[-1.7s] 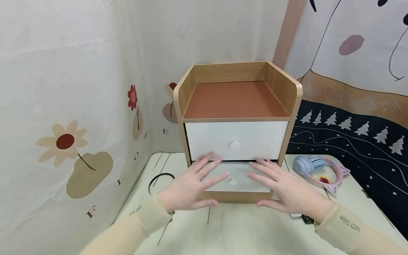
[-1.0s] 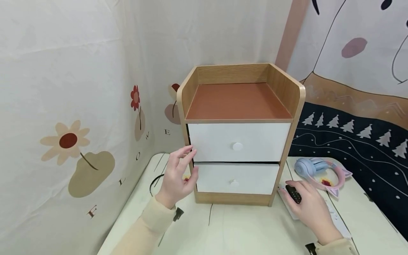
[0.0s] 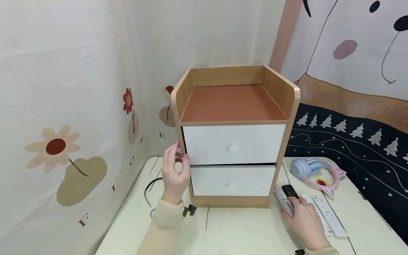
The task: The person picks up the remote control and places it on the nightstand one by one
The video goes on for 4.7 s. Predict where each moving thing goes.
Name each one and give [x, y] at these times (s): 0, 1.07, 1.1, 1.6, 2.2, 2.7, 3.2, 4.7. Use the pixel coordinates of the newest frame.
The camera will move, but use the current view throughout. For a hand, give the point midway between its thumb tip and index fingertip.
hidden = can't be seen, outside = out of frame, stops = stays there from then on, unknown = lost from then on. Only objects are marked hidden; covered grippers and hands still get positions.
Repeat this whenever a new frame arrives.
white remote with red button: [284, 203] [283, 204] [283, 204] [284, 201] [288, 184] [304, 164] [278, 141] [218, 107]
right hand: [280, 204] [278, 209] [278, 209] [279, 205] [283, 192] [300, 179] [277, 162] [221, 118]

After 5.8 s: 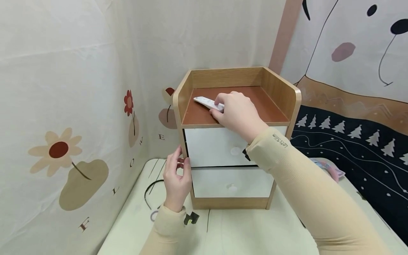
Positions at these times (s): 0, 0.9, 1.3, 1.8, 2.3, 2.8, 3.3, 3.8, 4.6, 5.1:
right hand: [209, 109] [201, 107] [200, 107] [205, 107] [217, 113] [241, 131] [273, 162] [290, 184] [292, 199] [293, 204]

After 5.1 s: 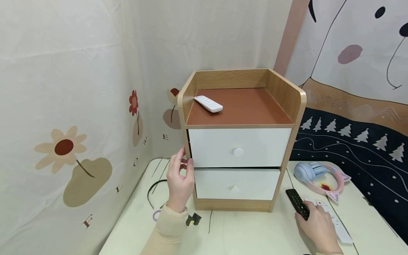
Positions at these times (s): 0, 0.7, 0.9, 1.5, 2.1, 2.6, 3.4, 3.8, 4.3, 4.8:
black remote: [300, 207] [299, 207] [299, 207] [296, 196] [303, 175] [294, 159] [263, 122] [258, 118] [250, 112] [239, 109]
right hand: [297, 208] [294, 213] [294, 213] [290, 202] [298, 184] [291, 171] [260, 131] [256, 127] [251, 119] [239, 114]

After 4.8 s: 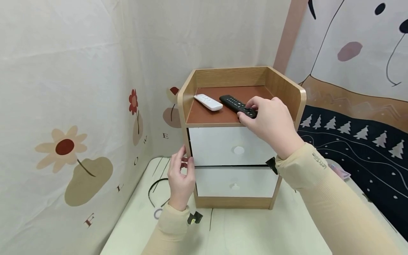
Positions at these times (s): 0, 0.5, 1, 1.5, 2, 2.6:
black remote: [239, 108] [233, 102] [228, 100] [225, 99] [224, 98] hidden
right hand: [239, 112] [231, 107] [226, 105] [224, 103] [222, 101] unknown

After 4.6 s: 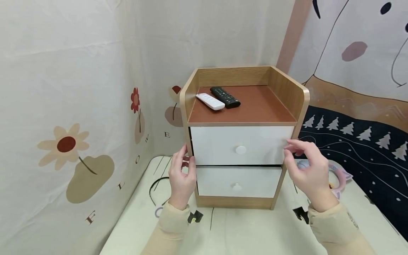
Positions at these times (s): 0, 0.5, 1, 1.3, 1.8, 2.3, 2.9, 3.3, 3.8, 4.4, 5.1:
white remote with gray buttons: hidden hidden hidden [322, 212] [322, 212] [322, 212] [321, 213] [319, 213] [317, 214] [308, 203] [307, 176]
right hand: [282, 147] [300, 170] [305, 186] [306, 193] [313, 201] [315, 209] [313, 210] [311, 213] [310, 216] [300, 204] [302, 183]

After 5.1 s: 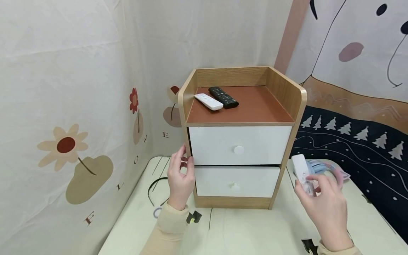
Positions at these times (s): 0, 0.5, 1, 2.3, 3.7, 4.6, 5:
white remote with gray buttons: [304, 176] [299, 159] [280, 124] [256, 110] [239, 98] stops
right hand: [300, 182] [295, 164] [275, 130] [256, 112] [238, 102] [236, 100] [236, 100]

